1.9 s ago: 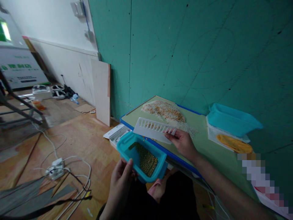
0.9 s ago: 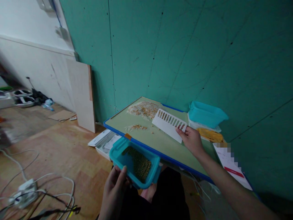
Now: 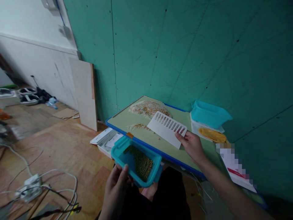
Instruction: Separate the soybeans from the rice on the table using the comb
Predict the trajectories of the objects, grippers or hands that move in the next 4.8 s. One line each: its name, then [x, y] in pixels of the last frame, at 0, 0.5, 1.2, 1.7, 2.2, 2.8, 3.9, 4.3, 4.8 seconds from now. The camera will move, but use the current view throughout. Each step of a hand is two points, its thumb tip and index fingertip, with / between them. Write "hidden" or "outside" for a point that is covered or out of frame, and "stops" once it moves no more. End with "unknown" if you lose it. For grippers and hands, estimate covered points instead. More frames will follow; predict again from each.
white slotted plastic comb: [167, 129] [167, 131] [164, 133] [162, 142] [159, 132] [157, 125] [155, 129] [156, 133] [155, 129]
turquoise plastic tub of soybeans: [136, 161] [137, 162] [140, 164] [141, 165] [140, 164] [136, 162] [136, 162] [136, 162] [133, 160]
right hand: [175, 133]/[174, 133] [176, 134]/[174, 134] [174, 136]/[172, 136] [173, 148]/[170, 147] [169, 138]/[166, 138] [165, 130]/[164, 129] [164, 133]/[163, 133] [166, 137]/[164, 136] [165, 135]/[163, 134]

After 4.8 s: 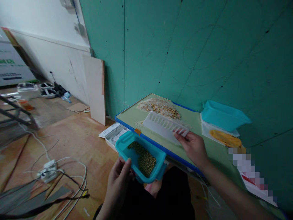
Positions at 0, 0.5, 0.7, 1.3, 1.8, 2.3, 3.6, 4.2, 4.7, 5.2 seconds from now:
white slotted plastic comb: [164, 127] [153, 120] [152, 120] [149, 121] [145, 120] [144, 119] [140, 116] [140, 117] [135, 118] [141, 116]
turquoise plastic tub of soybeans: [141, 156] [131, 151] stops
left hand: [132, 160]/[131, 166] [121, 154]/[120, 161] [121, 153]/[120, 159] [123, 155]/[122, 160] [123, 155]/[123, 158] [123, 154]/[123, 159] [123, 155]/[122, 161] [121, 154]/[122, 158] [121, 154]/[122, 157] [120, 154]/[120, 160]
right hand: [174, 134]/[173, 133] [162, 123]/[160, 122] [161, 123]/[159, 123] [158, 124]/[156, 124] [153, 123]/[153, 123] [150, 122]/[150, 122] [145, 119]/[145, 120] [145, 119]/[146, 120] [141, 122]/[142, 122] [147, 119]/[147, 120]

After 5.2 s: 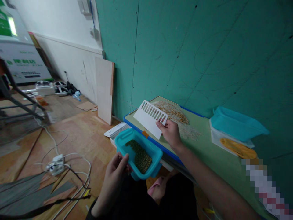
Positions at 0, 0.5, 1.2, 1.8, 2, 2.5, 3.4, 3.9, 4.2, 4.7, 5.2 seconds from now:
white slotted plastic comb: [150, 119] [148, 119] [144, 118] [145, 119] [145, 119] [146, 121] [161, 114] [157, 118] [155, 119] [153, 120] [151, 120]
turquoise plastic tub of soybeans: [139, 153] [138, 153] [138, 153] [139, 153] [138, 153] [138, 153] [143, 156] stops
left hand: [129, 155]/[128, 161] [129, 156]/[128, 161] [128, 154]/[127, 160] [129, 153]/[127, 160] [129, 153]/[128, 159] [129, 153]/[128, 159] [136, 160]/[135, 166] [136, 160]/[135, 166] [137, 160]/[136, 166] stops
right hand: [156, 122]/[156, 123] [154, 121]/[154, 121] [149, 120]/[149, 120] [150, 122]/[150, 122] [151, 121]/[151, 123] [152, 123]/[152, 124] [168, 117]/[168, 117] [164, 120]/[164, 119] [162, 120]/[162, 120] [160, 121]/[161, 121] [158, 121]/[158, 121]

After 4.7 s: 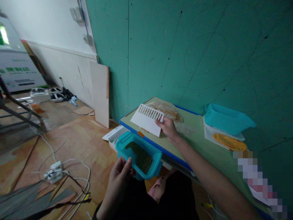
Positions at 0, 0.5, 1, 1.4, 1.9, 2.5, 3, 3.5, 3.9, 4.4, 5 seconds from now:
white slotted plastic comb: [147, 120] [144, 120] [145, 119] [143, 121] [141, 123] [150, 118] [146, 119] [144, 120] [144, 123] [155, 114] [155, 117]
right hand: [154, 120]/[155, 120] [151, 121]/[152, 121] [151, 120]/[152, 120] [150, 122]/[151, 121] [149, 124]/[149, 123] [156, 119]/[157, 119] [152, 121]/[153, 120] [150, 122]/[151, 121] [151, 125]/[152, 124] [161, 116]/[162, 116] [160, 117]/[162, 118]

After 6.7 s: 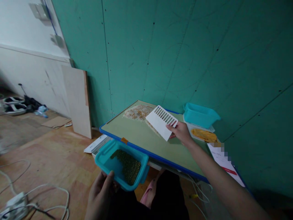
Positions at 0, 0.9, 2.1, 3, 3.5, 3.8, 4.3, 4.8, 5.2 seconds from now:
white slotted plastic comb: [162, 122] [156, 118] [150, 121] [149, 123] [148, 124] [147, 125] [147, 126] [157, 131] [164, 136]
turquoise plastic tub of soybeans: [122, 164] [133, 168] [133, 168] [133, 167] [133, 167] [133, 167] [133, 168] [134, 171] [137, 170]
left hand: [115, 172]/[115, 173] [127, 175]/[127, 178] [126, 174]/[126, 179] [126, 174]/[125, 180] [126, 173]/[125, 181] [126, 173]/[125, 181] [125, 172]/[125, 179] [125, 174]/[123, 183] [128, 173]/[125, 182]
right hand: [166, 126]/[167, 125] [160, 120]/[160, 120] [154, 123]/[155, 122] [154, 125]/[155, 124] [153, 127]/[154, 126] [153, 127]/[153, 126] [153, 128]/[154, 127] [163, 135]/[164, 133] [171, 140]/[171, 140]

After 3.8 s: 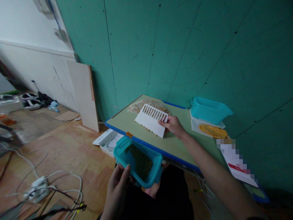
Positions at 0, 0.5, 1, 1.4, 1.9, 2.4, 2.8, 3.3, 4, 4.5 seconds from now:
white slotted plastic comb: [152, 120] [151, 121] [162, 126] [170, 131] [162, 135] [162, 125] [156, 125] [149, 123] [142, 118] [130, 127]
turquoise plastic tub of soybeans: [138, 161] [138, 161] [139, 164] [141, 163] [138, 159] [133, 156] [126, 152] [127, 153] [118, 149] [116, 148]
left hand: [131, 166]/[130, 173] [130, 166]/[130, 172] [130, 168]/[128, 175] [133, 167]/[130, 174] [128, 159]/[127, 167] [124, 157]/[122, 164] [119, 153]/[118, 159] [119, 153]/[118, 160] [109, 149]/[109, 154] [107, 147]/[106, 151]
right hand: [158, 122]/[158, 121] [158, 123]/[159, 122] [169, 130]/[170, 129] [177, 136]/[177, 135] [171, 140]/[171, 141] [168, 128]/[169, 129] [162, 129]/[163, 130] [155, 127]/[156, 129] [148, 121]/[149, 121] [139, 131]/[141, 133]

